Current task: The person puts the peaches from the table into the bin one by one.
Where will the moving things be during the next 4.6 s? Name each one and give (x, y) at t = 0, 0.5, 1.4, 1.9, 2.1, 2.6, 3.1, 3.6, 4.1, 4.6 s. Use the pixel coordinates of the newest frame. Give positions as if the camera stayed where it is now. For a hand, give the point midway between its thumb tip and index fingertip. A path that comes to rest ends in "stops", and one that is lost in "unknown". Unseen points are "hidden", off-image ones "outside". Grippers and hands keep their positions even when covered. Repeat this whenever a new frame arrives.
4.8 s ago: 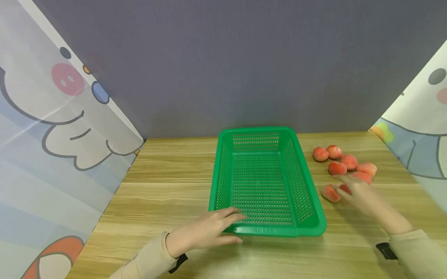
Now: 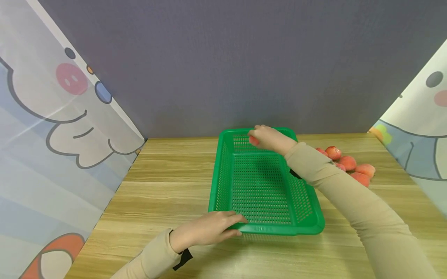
pink-red peach: (256, 140) (243, 145) (237, 151) stops
right hand: (253, 142) (242, 147) (234, 150) (231, 153) (231, 153) (231, 154) (232, 156) (230, 149) (226, 152) (228, 153)

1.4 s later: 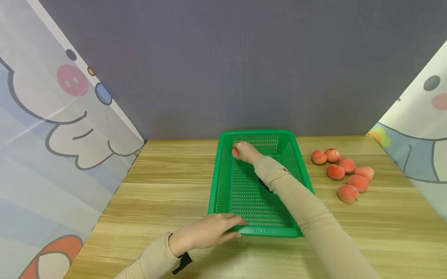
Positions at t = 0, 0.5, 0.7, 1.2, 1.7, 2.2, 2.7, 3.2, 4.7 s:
right hand: (233, 152) (231, 154) (231, 155) (231, 156) (232, 158) (230, 151) (226, 153) (228, 155) (285, 157)

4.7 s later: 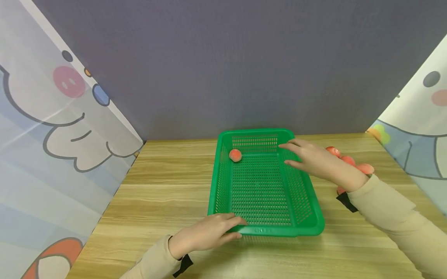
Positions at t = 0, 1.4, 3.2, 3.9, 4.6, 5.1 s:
right hand: (284, 156) (342, 167) unknown

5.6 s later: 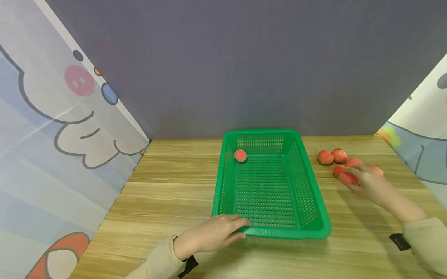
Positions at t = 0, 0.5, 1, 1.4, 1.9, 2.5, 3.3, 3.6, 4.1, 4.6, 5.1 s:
pink-red peach: (349, 178) (342, 167) (330, 157) (321, 150) (305, 144) (282, 143) (258, 145) (252, 148) (247, 151) (243, 157) (242, 162)
right hand: (348, 178) (347, 169) (332, 159) (322, 152) (305, 146) (281, 145) (256, 148) (249, 151) (244, 155) (241, 159) (237, 164)

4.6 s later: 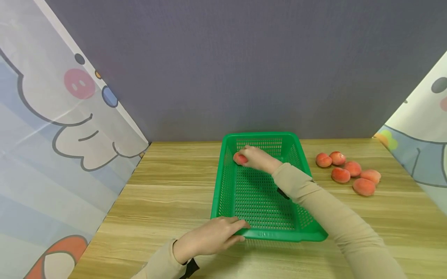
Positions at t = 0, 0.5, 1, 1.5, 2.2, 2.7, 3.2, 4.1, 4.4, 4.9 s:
pink-red peach: (242, 159) (240, 164) (239, 169) (238, 171) stops
right hand: (240, 161) (236, 166) (237, 172) (235, 175) (234, 177) (233, 177) (230, 174) (232, 164) (236, 158) (252, 148)

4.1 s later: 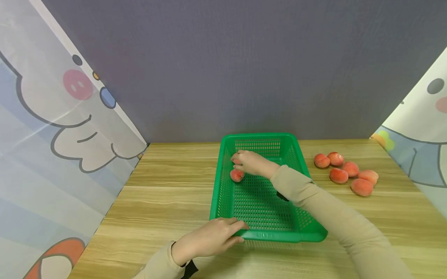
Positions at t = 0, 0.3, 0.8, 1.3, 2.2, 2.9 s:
right hand: (232, 166) (235, 160) (251, 149) (278, 141) (323, 145) (334, 162)

